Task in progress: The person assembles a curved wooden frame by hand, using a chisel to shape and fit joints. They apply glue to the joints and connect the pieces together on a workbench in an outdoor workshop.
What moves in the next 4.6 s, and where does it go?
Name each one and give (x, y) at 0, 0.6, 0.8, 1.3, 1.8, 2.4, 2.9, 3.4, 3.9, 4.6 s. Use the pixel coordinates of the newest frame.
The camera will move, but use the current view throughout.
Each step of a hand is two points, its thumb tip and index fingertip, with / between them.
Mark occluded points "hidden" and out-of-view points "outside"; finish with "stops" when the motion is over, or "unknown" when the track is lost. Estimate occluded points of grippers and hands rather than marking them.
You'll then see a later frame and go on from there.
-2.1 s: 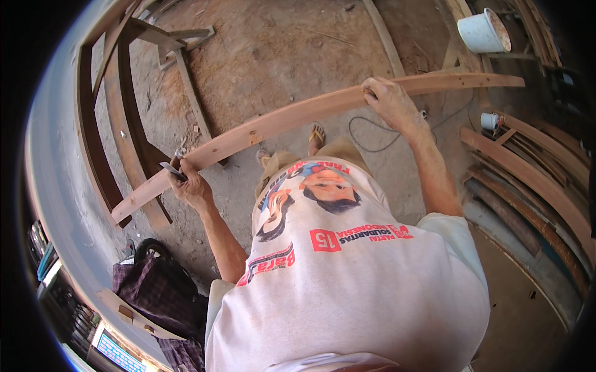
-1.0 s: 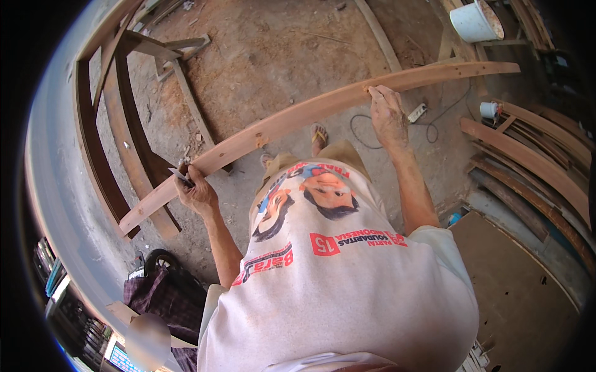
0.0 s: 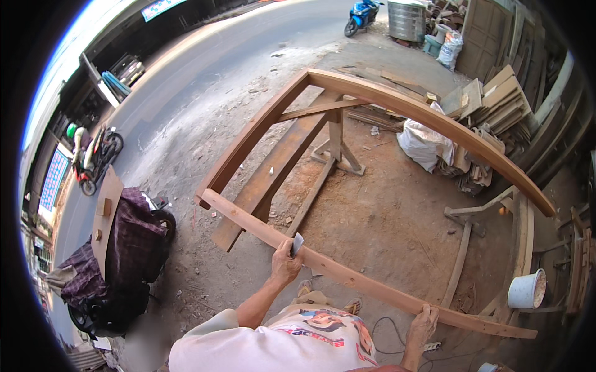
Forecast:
right hand: (424, 314)/(426, 309) (416, 321)/(425, 310) (419, 319)/(429, 309) (419, 316)/(426, 307) (416, 320)/(424, 306) (420, 320)/(426, 307) (423, 315)/(424, 306) (421, 316)/(430, 304) (418, 322)/(424, 308) (413, 325)/(423, 310)

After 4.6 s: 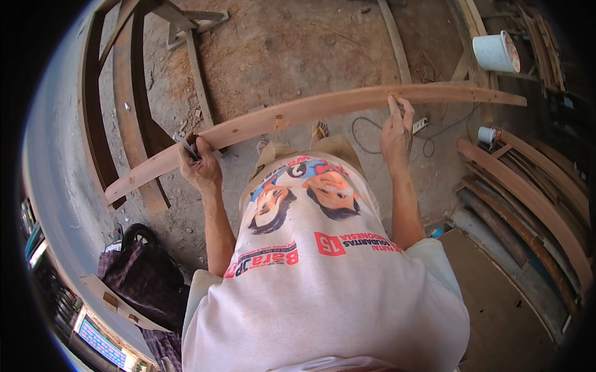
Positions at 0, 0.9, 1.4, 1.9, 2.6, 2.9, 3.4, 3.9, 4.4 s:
right hand: (392, 119)/(391, 97) (394, 111)/(389, 91) (394, 112)/(391, 94) (400, 107)/(394, 93) (396, 112)/(391, 92) (395, 110)/(392, 90) (394, 116)/(393, 92) (385, 109)/(397, 89) (385, 109)/(392, 87)

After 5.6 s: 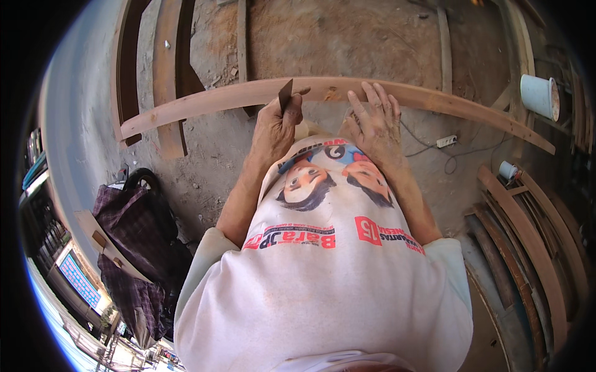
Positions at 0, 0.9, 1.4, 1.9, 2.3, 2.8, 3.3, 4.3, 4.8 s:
putty knife with yellow-orange handle: (284, 100) (301, 108) (301, 112) (306, 114) (309, 116) (305, 102) (429, 137) (431, 111) (392, 101)
left hand: (299, 98)/(306, 94) (308, 104)/(317, 94) (316, 111)/(324, 93) (321, 114)/(326, 96) (325, 114)/(331, 95) (315, 107)/(325, 89) (397, 134)/(403, 109) (416, 106)/(430, 86) (347, 114)/(343, 111)
right hand: (349, 120)/(350, 92) (345, 109)/(338, 91) (356, 114)/(349, 93) (350, 115)/(342, 96) (350, 114)/(342, 97) (355, 124)/(360, 104) (422, 153)/(433, 134) (432, 119)/(434, 101) (398, 113)/(397, 94)

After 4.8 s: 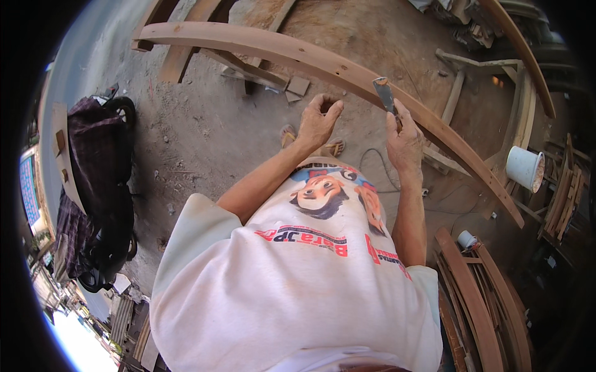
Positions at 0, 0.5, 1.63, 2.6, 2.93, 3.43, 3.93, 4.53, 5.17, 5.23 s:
putty knife with yellow-orange handle: (389, 104) (368, 85) (369, 79) (356, 93) (301, 95) (288, 104) (289, 97) (285, 93) (293, 104) (292, 104)
left hand: (343, 104)/(339, 103) (338, 82)/(337, 84) (344, 74)/(343, 77) (348, 86)/(359, 93) (295, 84)/(313, 82) (282, 92)/(297, 92) (283, 85)/(298, 88) (281, 81)/(296, 88) (287, 91)/(298, 92) (284, 91)/(295, 91)
right hand: (391, 116)/(396, 101) (372, 94)/(373, 77) (375, 87)/(372, 70) (360, 108)/(364, 94) (349, 93)/(349, 81) (350, 84)/(346, 73) (354, 92)/(350, 75) (353, 93)/(350, 77) (428, 105)/(435, 96) (464, 119)/(470, 112)

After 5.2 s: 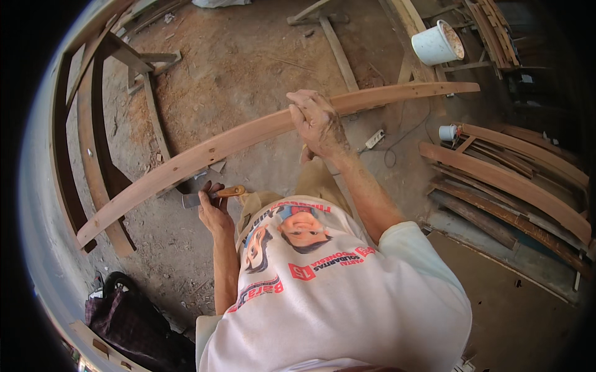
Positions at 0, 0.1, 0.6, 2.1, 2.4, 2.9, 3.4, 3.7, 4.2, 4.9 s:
putty knife with yellow-orange handle: (212, 195) (213, 195) (230, 182) (218, 186) (225, 180) (221, 176) stops
left hand: (199, 192)/(208, 183) (198, 193)/(206, 183) (205, 177)/(210, 164) (200, 171)/(205, 172) (219, 162)/(220, 165) (219, 158)/(219, 160) stops
right hand: (295, 107)/(293, 94) (335, 82)/(335, 70) (441, 43)/(441, 42) (340, 58)/(334, 57) (239, 124)/(238, 123) (218, 147)/(216, 141) stops

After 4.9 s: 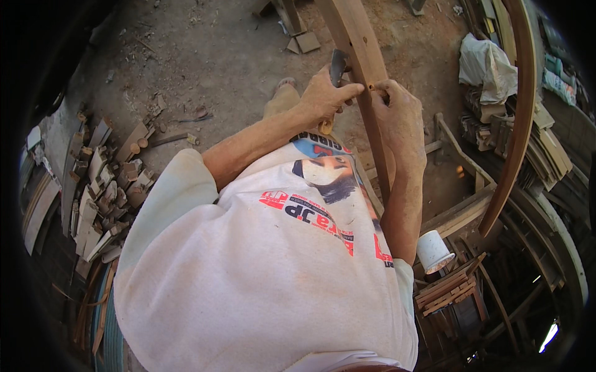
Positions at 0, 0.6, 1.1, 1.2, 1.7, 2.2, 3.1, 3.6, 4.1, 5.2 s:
putty knife with yellow-orange handle: (335, 83) (336, 83) (337, 84) (338, 83) (337, 82) (328, 84) (304, 57) (307, 66) (326, 79) (325, 88)
left hand: (365, 88)/(349, 77) (368, 94)/(348, 81) (369, 96)/(349, 81) (370, 96)/(349, 81) (372, 93)/(354, 78) (357, 78)/(346, 70) (335, 39)/(326, 36) (331, 46)/(326, 45) (355, 66)/(347, 59) (354, 75)/(342, 66)
right hand: (380, 94)/(380, 88) (380, 95)/(379, 88) (381, 96)/(381, 89) (381, 96)/(381, 89) (381, 96)/(383, 90) (398, 142)/(398, 136) (436, 264)/(437, 263) (457, 253)/(454, 253) (408, 130)/(414, 121) (374, 83)/(384, 79)

